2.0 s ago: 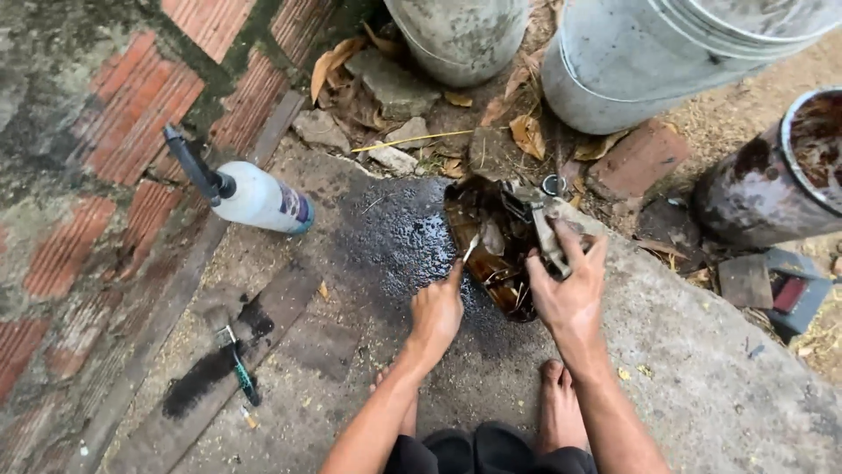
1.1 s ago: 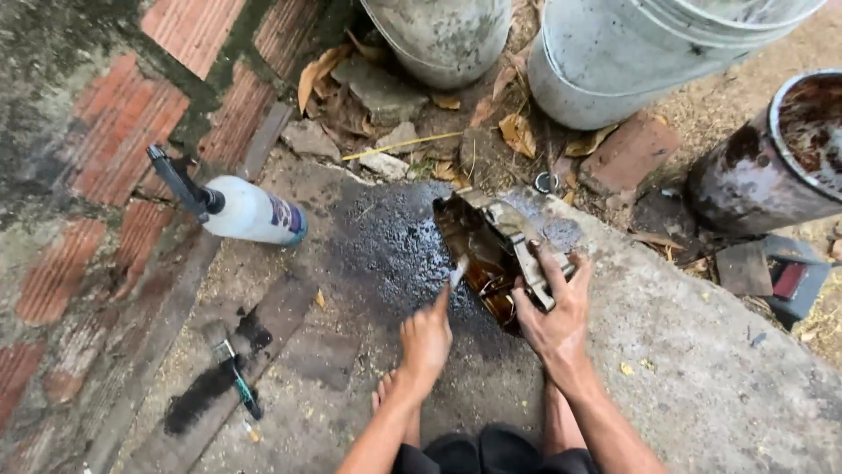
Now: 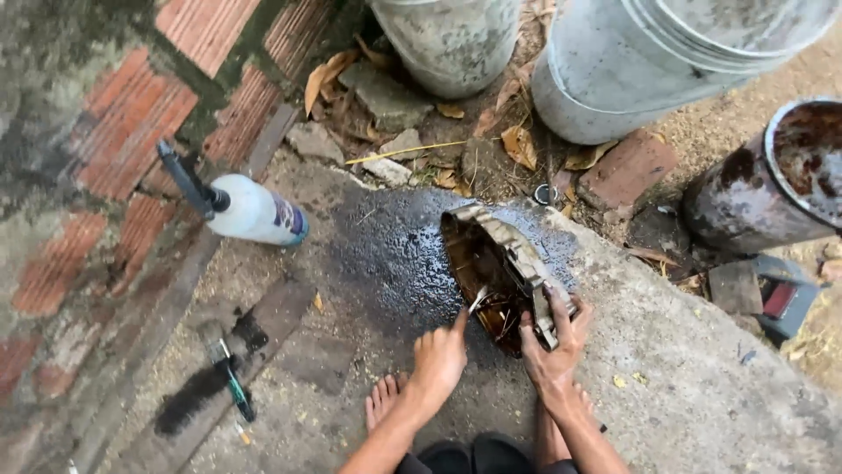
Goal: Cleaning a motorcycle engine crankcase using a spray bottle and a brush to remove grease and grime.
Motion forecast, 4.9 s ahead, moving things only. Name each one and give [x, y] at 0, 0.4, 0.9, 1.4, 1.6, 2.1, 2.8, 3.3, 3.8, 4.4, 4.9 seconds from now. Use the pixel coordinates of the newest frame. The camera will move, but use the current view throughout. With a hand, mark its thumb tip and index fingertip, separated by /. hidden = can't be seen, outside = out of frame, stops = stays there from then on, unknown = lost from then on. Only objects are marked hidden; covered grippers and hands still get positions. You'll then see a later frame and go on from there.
red and white toothbrush: [472, 307] [456, 295] [463, 314] [471, 304] [464, 287] [459, 306] [451, 285] [441, 271] [441, 284] [470, 296] [467, 276]
left hand: [443, 347]/[462, 307] [433, 329]/[444, 298] [458, 347]/[467, 329] [466, 331]/[473, 318] [457, 317]/[465, 300] [445, 344]/[453, 318] [441, 325]/[447, 297] [427, 306]/[435, 279] [430, 323]/[439, 296] [463, 326]/[459, 319] [465, 294]/[457, 280]
right hand: [524, 322]/[549, 293] [519, 326]/[544, 297] [526, 321]/[547, 298] [521, 326]/[544, 301] [519, 325]/[541, 301] [522, 320]/[540, 299] [520, 322]/[542, 297] [515, 322]/[536, 297] [517, 323]/[533, 300] [528, 316]/[550, 288] [550, 314]/[583, 288]

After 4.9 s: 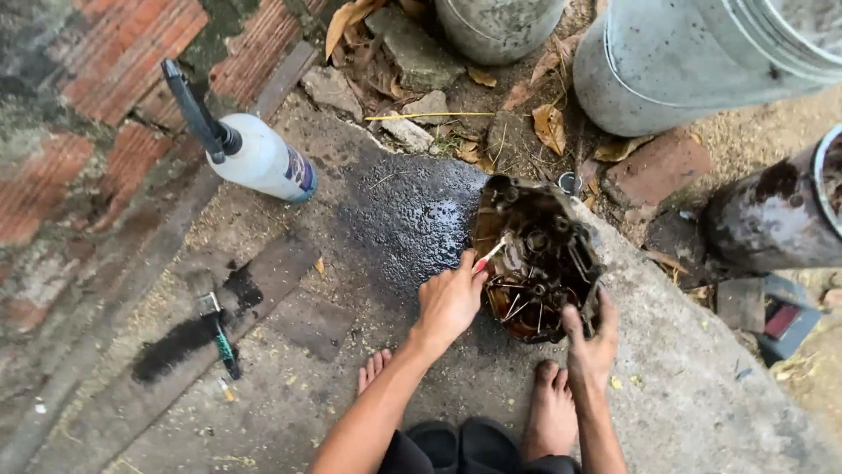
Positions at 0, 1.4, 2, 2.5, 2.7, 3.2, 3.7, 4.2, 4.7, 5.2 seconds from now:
greasy metal crankcase cover: [537, 259] [517, 269] [518, 268] [522, 265] [516, 268] stops
red and white toothbrush: [485, 259] [493, 293] [501, 306] [506, 293] [489, 292] [490, 294] [475, 289] [473, 294] [469, 281] [457, 287]
left hand: [482, 278]/[474, 262] [485, 322]/[495, 304] [488, 340]/[498, 330] [485, 321]/[495, 314] [469, 315]/[478, 311] [471, 322]/[482, 316] [457, 322]/[461, 320] [444, 323]/[463, 305] [451, 311]/[464, 296] [431, 315]/[443, 308]
right hand: [570, 310]/[603, 286] [547, 323]/[553, 312] [552, 317]/[551, 306] [554, 320]/[556, 307] [548, 321]/[552, 306] [547, 323]/[552, 310] [534, 321]/[550, 301] [545, 323]/[556, 301] [532, 324]/[544, 296] [532, 322]/[550, 290]

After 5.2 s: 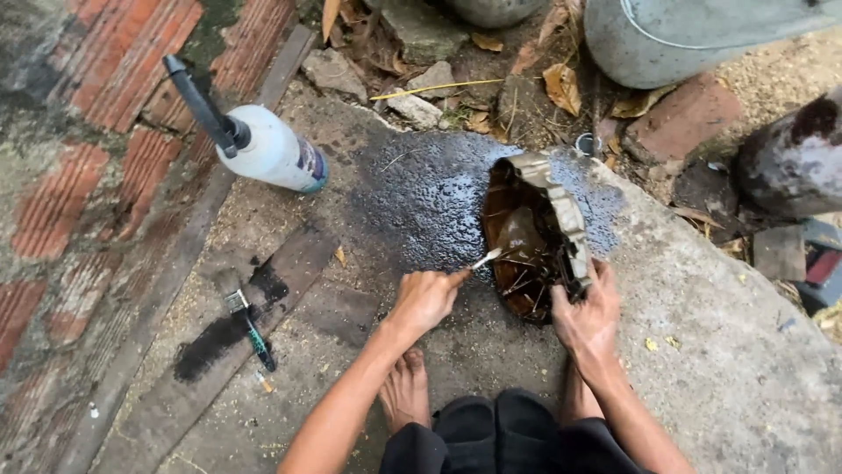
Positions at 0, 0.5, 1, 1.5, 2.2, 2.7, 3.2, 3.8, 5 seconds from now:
greasy metal crankcase cover: [534, 237] [533, 237] [535, 236] [536, 234] [531, 232] [537, 232] [535, 232] [537, 236] [573, 229]
red and white toothbrush: [478, 263] [483, 232] [484, 258] [474, 234] [473, 237] [481, 207] [493, 225] [495, 252] [506, 266]
left hand: [453, 294]/[465, 286] [464, 269]/[476, 253] [461, 289]/[474, 273] [449, 266]/[466, 243] [446, 269]/[466, 250] [455, 236]/[471, 219] [470, 255]/[487, 235] [481, 279]/[489, 265] [485, 300]/[501, 269]
right hand: [558, 292]/[574, 258] [557, 297]/[578, 255] [548, 291]/[575, 253] [550, 291]/[579, 244] [541, 289]/[567, 244] [550, 291]/[574, 242] [547, 293]/[570, 244] [564, 284]/[580, 262] [617, 195]/[620, 174]

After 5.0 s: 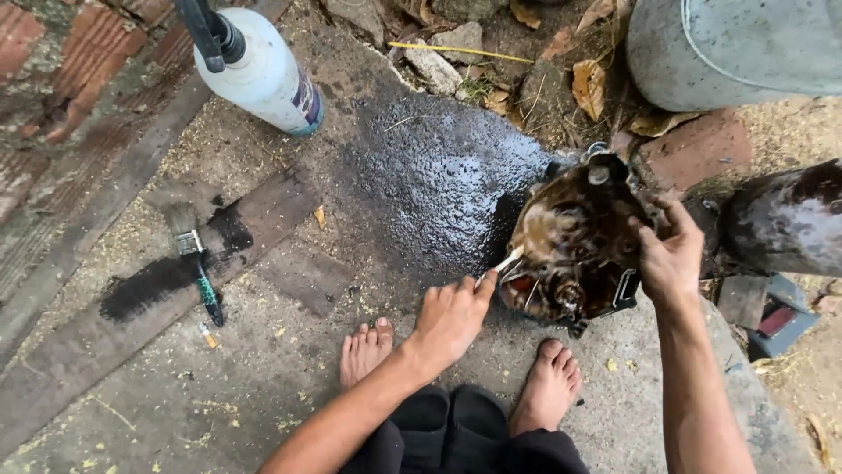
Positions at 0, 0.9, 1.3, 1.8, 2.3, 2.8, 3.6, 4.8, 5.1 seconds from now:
greasy metal crankcase cover: [576, 244] [597, 179] [593, 184] [598, 195] [600, 202] [600, 202] [601, 183] [612, 182] [616, 180]
red and white toothbrush: [500, 267] [519, 224] [518, 226] [530, 234] [526, 223] [548, 222] [517, 210] [517, 197] [517, 203]
left hand: [470, 299]/[494, 269] [488, 255]/[506, 231] [490, 258]/[509, 236] [516, 258]/[528, 251] [508, 253]/[521, 239] [520, 253]/[535, 242] [483, 231]/[513, 212] [470, 209]/[510, 193] [480, 216]/[513, 199]
right hand: [630, 220]/[639, 198] [642, 170]/[644, 126] [630, 183]/[636, 142] [650, 204]/[659, 162] [650, 218]/[660, 176] [656, 215]/[660, 177] [635, 191]/[649, 150] [663, 192]/[665, 146] [670, 192]/[669, 146]

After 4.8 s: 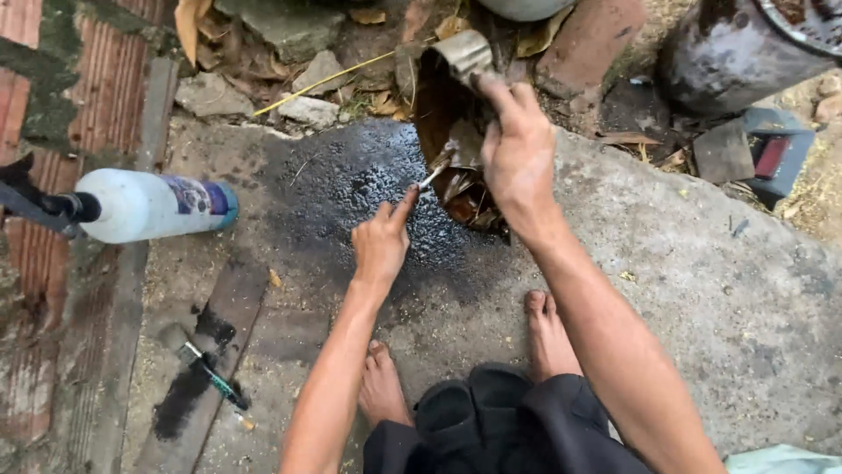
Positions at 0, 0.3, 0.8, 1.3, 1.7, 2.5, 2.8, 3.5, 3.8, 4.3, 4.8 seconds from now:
greasy metal crankcase cover: [460, 134] [459, 132] [465, 128] [463, 128] [454, 132] [469, 147] [469, 150] [483, 142] [482, 136] [478, 139] [475, 143]
red and white toothbrush: [426, 180] [430, 185] [433, 209] [442, 211] [431, 216] [443, 226] [450, 231] [430, 227] [425, 225] [439, 208] [428, 205]
left hand: [394, 211]/[413, 182] [408, 212]/[422, 184] [414, 248]/[424, 223] [427, 246]/[433, 223] [422, 250]/[427, 232] [433, 254]/[440, 231] [438, 264]/[446, 243] [401, 254]/[416, 229] [397, 257]/[411, 229] [435, 239]/[436, 225] [415, 234]/[414, 223]
right hand: [509, 118]/[483, 79] [513, 116]/[482, 79] [505, 129]/[470, 104] [505, 138]/[470, 97] [496, 142]/[461, 104] [512, 150]/[491, 123] [513, 152]/[489, 124] [524, 147]/[505, 119] [522, 143]/[503, 115] [524, 147]/[501, 114] [523, 156]/[507, 112]

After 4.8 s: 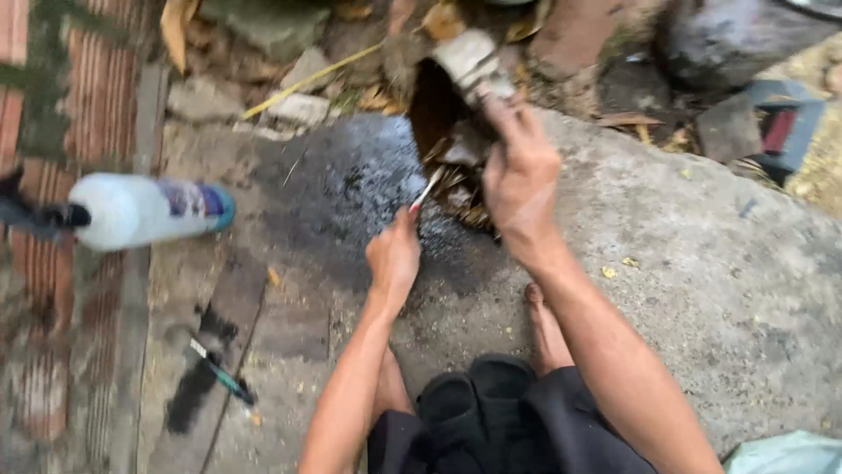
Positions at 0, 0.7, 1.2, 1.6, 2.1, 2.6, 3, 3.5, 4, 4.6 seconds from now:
greasy metal crankcase cover: [459, 129] [462, 129] [470, 143] [462, 153] [467, 152] [486, 149] [488, 151] [481, 154] [475, 153] [472, 159]
red and white toothbrush: [422, 196] [430, 192] [439, 226] [450, 213] [450, 225] [449, 232] [446, 225] [448, 240] [448, 220] [444, 216]
left hand: [410, 227]/[409, 215] [420, 221]/[424, 221] [435, 255]/[437, 263] [446, 230]/[450, 242] [448, 243]/[455, 255] [446, 264]/[443, 272] [444, 250]/[440, 255] [444, 268]/[441, 277] [446, 245]/[446, 255] [439, 240]/[441, 248]
right hand: [510, 140]/[490, 95] [516, 133]/[492, 102] [525, 153]/[506, 117] [518, 163]/[499, 134] [527, 164]/[507, 133] [552, 155]/[533, 124] [552, 156]/[534, 128] [543, 161]/[526, 133] [536, 165]/[520, 138] [531, 169]/[513, 140]

